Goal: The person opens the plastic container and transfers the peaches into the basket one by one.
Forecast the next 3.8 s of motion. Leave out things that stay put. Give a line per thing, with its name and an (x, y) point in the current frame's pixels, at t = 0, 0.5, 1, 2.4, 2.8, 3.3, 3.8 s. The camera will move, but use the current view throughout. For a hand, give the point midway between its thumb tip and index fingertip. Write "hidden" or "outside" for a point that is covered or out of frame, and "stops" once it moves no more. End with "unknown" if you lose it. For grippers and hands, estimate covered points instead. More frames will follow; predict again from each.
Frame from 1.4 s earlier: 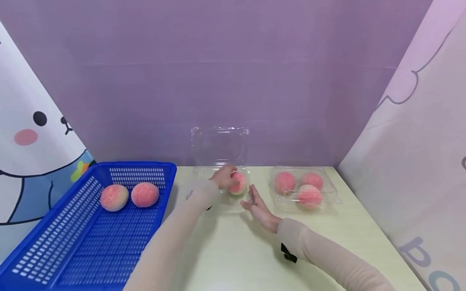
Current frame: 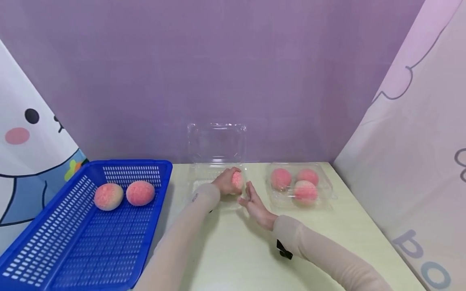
pink and cream peach: (234, 181) (234, 181) (233, 180) (215, 171) (203, 174) (192, 178) (172, 180)
left hand: (239, 182) (238, 182) (238, 182) (222, 174) (209, 177) (198, 180) (179, 182)

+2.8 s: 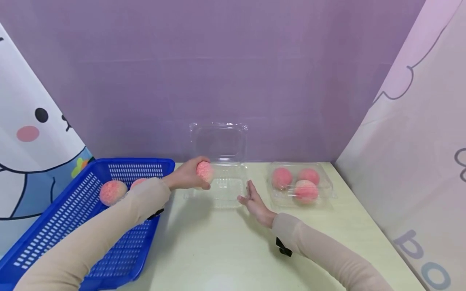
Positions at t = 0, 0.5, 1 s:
pink and cream peach: (204, 173) (193, 176) (174, 178)
left hand: (210, 176) (199, 179) (180, 180)

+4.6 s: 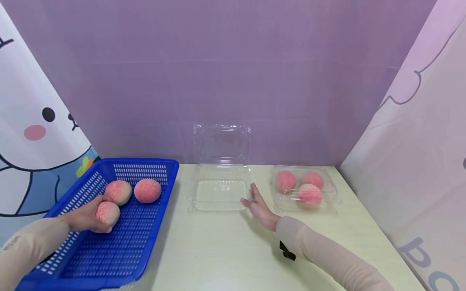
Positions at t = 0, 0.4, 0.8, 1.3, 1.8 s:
left hand: (108, 213) (108, 213) (110, 210) (114, 202) unknown

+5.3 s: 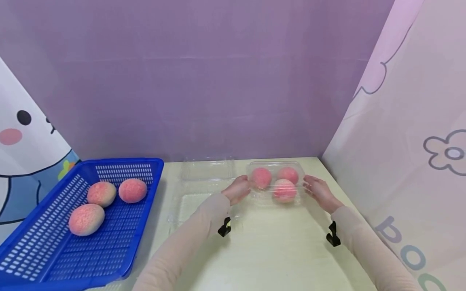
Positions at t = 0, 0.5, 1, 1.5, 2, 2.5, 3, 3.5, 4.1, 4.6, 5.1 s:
left hand: (250, 180) (262, 182) (262, 188) (263, 188) (265, 185) (265, 184) (264, 184) (264, 184) (264, 183) stops
right hand: (305, 177) (303, 186) (301, 187) stops

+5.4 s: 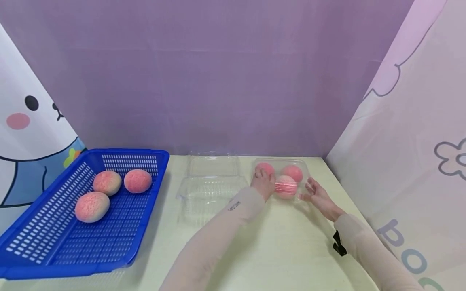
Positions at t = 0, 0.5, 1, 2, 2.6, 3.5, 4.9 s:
left hand: (269, 179) (268, 180) (277, 193) (296, 186) (304, 188) (308, 186) (303, 186)

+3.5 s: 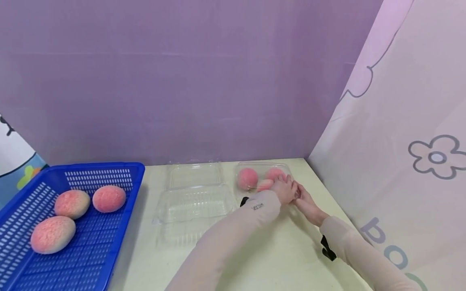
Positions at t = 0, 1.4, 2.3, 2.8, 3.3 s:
left hand: (293, 189) (288, 189) (250, 177) (244, 174) unknown

